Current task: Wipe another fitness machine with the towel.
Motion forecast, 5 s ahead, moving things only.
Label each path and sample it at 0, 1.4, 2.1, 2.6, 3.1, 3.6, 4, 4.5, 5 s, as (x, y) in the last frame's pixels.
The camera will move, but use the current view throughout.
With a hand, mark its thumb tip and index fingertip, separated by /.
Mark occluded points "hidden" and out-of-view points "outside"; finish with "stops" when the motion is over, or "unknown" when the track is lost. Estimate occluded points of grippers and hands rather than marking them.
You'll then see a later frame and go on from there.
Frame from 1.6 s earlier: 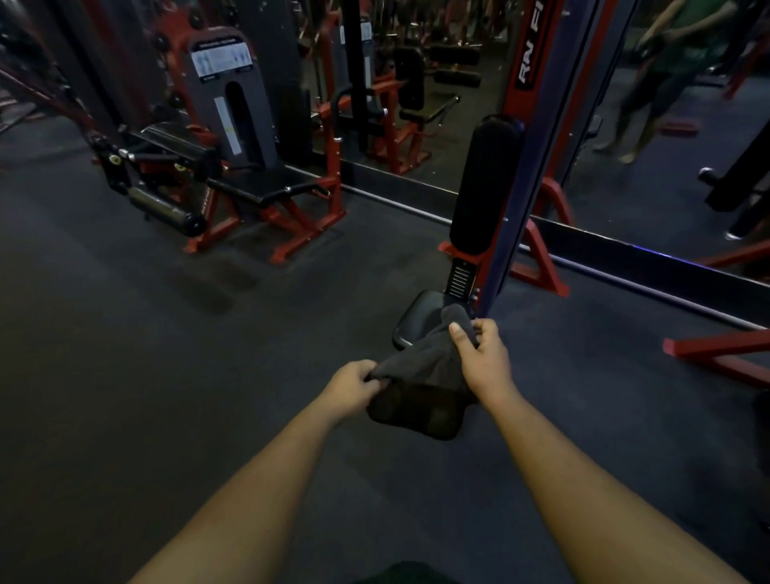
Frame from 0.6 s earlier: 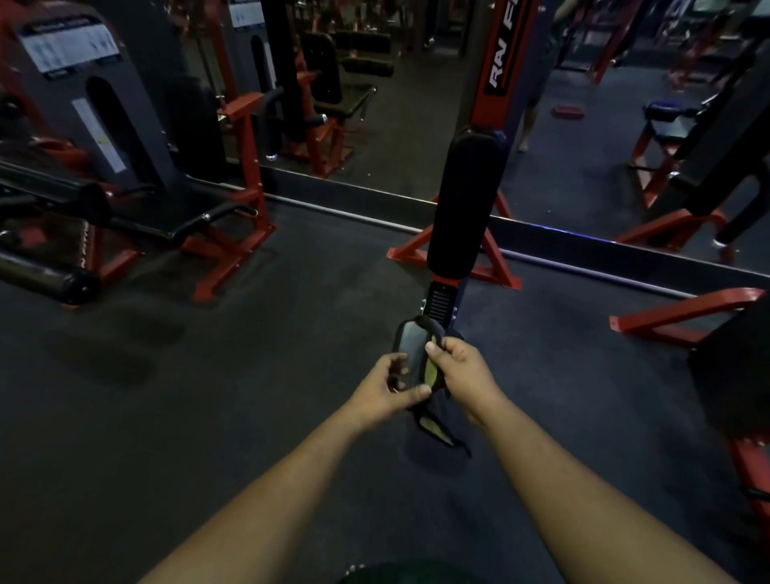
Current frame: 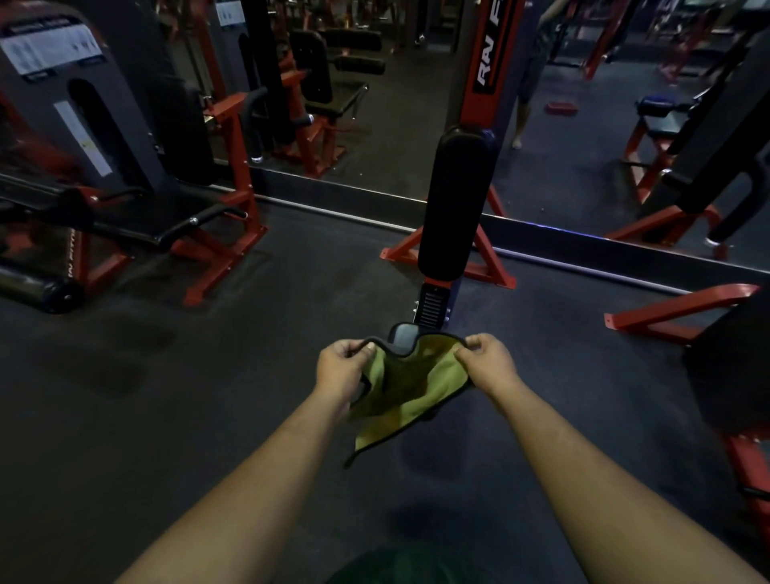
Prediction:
dark grey and green towel: (409, 383) (407, 403) (421, 362) (415, 347) (413, 393) (394, 359) (388, 339) (429, 368) (470, 365)
left hand: (373, 348)/(374, 349) (389, 354)/(396, 308) (370, 312)/(369, 312) (390, 304)/(399, 310) (372, 349)/(358, 350) (349, 345)/(351, 318) (346, 301)/(344, 301) (386, 345)/(380, 340) (410, 362)/(400, 351)
right hand: (452, 351)/(457, 345) (463, 358)/(472, 352) (465, 322)/(469, 316) (458, 310)/(448, 310) (448, 352)/(457, 364) (444, 353)/(442, 328) (414, 315)/(427, 306) (439, 360)/(448, 355) (457, 371)/(456, 355)

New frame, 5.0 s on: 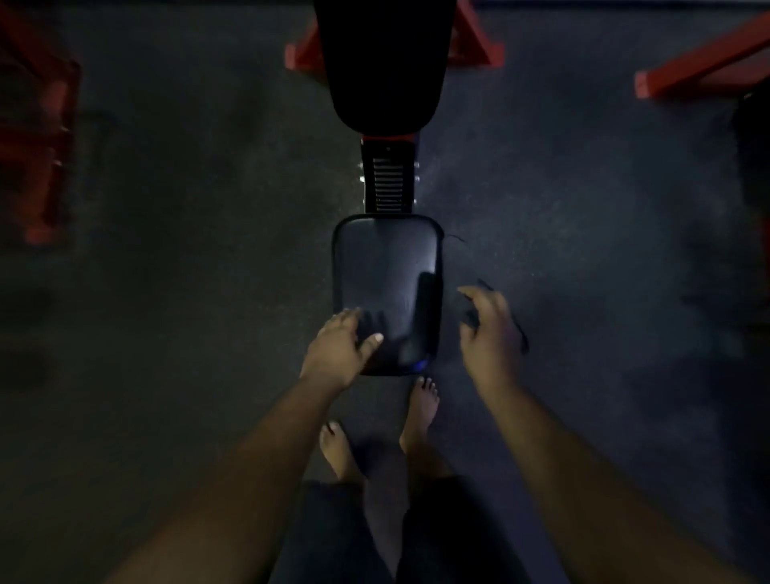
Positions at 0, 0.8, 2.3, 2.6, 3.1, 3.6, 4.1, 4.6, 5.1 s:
dark grey and green towel: (481, 313) (420, 230) (382, 226) (380, 227) (367, 228) (374, 245) (353, 271) (401, 238) (366, 312)
left hand: (375, 329)/(353, 303) (369, 284)/(348, 260) (369, 283)/(344, 260) (368, 281)/(340, 258) (373, 322)/(338, 309) (378, 348)/(343, 334) (379, 360)/(341, 348) (387, 365)/(342, 350) (348, 370)/(322, 350)
right hand: (460, 329)/(453, 298) (409, 227)/(427, 207) (364, 240)/(357, 215) (364, 241)/(362, 206) (338, 244)/(341, 210) (363, 277)/(352, 241) (326, 302)/(320, 279) (390, 259)/(389, 226) (337, 345)/(327, 312)

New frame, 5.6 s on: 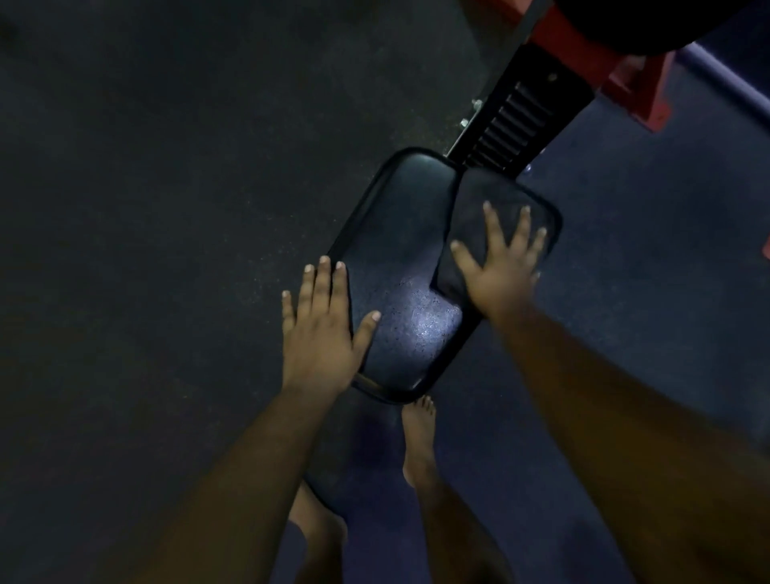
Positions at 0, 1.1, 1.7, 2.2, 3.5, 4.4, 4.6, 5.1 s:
dark grey and green towel: (493, 235) (517, 509) hidden hidden outside outside outside hidden
left hand: (370, 310)/(333, 267) outside/(159, 374) unknown
right hand: (453, 242)/(487, 204) outside/(539, 434) unknown

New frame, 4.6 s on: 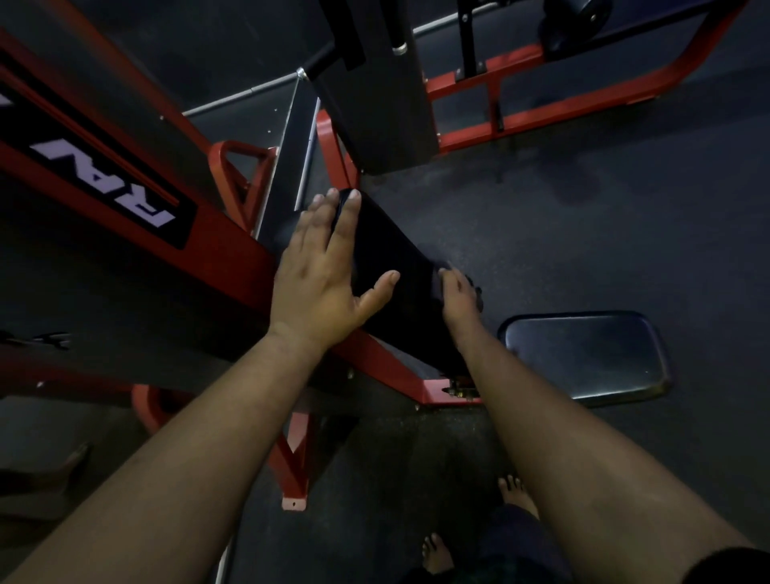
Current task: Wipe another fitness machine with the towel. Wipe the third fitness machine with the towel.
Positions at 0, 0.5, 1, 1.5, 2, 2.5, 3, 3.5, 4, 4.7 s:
dark grey and green towel: (452, 287) (354, 261) (367, 257) (452, 289) (438, 317) (469, 414) (510, 541) outside outside hidden
left hand: (391, 268)/(346, 197) (294, 269)/(288, 215) (314, 265)/(302, 208) (369, 262)/(341, 201) (374, 275)/(314, 214) (426, 472)/(355, 416) outside outside unknown
right hand: (443, 274)/(440, 262) (333, 285)/(350, 229) (351, 265)/(367, 217) (438, 309)/(446, 284) (431, 314)/(436, 295) (476, 418)/(460, 371) (535, 555)/(485, 520) outside outside unknown

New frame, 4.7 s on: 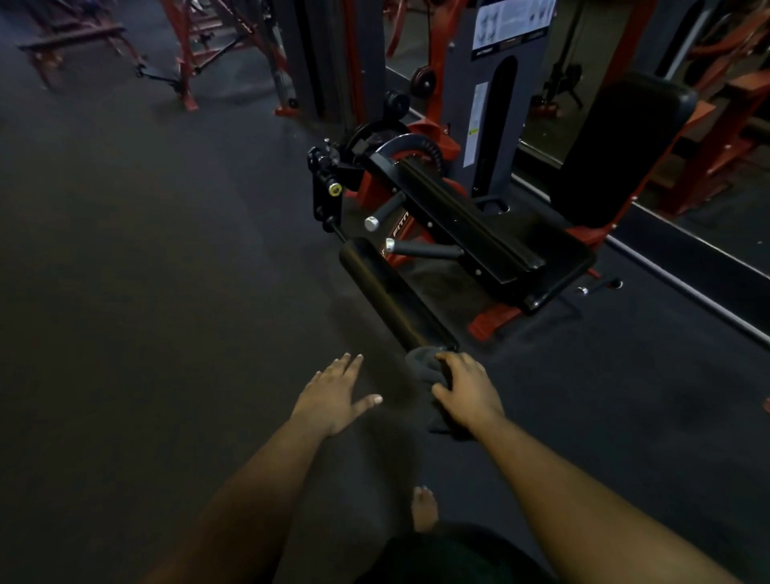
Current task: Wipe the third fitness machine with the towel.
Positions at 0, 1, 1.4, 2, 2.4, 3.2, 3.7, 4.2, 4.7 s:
dark grey and green towel: (436, 383) (336, 270) (350, 242) (366, 248) (383, 268) (388, 280) (405, 298) (423, 322) (418, 314)
left hand: (380, 394)/(358, 351) (287, 256)/(296, 235) (310, 239)/(324, 223) (338, 248)/(364, 230) (334, 260)/(367, 234) (340, 270)/(374, 246) (343, 271)/(377, 249) (340, 265)/(369, 245) (340, 264)/(375, 248)
right hand: (435, 383)/(439, 355) (332, 273)/(348, 261) (341, 248)/(355, 237) (354, 235)/(373, 236) (377, 259)/(395, 263) (375, 269)/(392, 275) (388, 286)/(408, 293) (413, 308)/(434, 325) (408, 307)/(431, 319)

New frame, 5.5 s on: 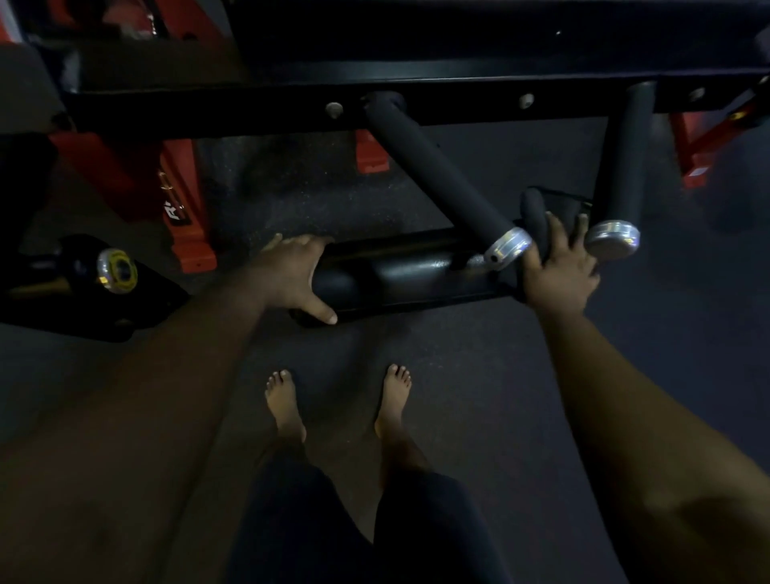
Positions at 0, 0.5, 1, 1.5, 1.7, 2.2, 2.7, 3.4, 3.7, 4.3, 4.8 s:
dark grey and green towel: (553, 229) (419, 256) (422, 254) (547, 224) (465, 254) (481, 324) (655, 495) outside outside outside outside
left hand: (336, 319)/(327, 234) (329, 337)/(308, 251) (328, 322)/(311, 236) (337, 319)/(316, 234) (338, 317)/(312, 229) (414, 413)/(371, 321) (557, 547)/(522, 429) outside outside/(765, 107) (692, 64)/(561, 19) (673, 67)/(541, 37)
right hand: (510, 246)/(539, 222) (402, 280)/(413, 236) (381, 268)/(401, 239) (513, 252)/(547, 224) (420, 274)/(447, 243) (468, 362)/(465, 324) (631, 517)/(632, 457) outside outside outside outside

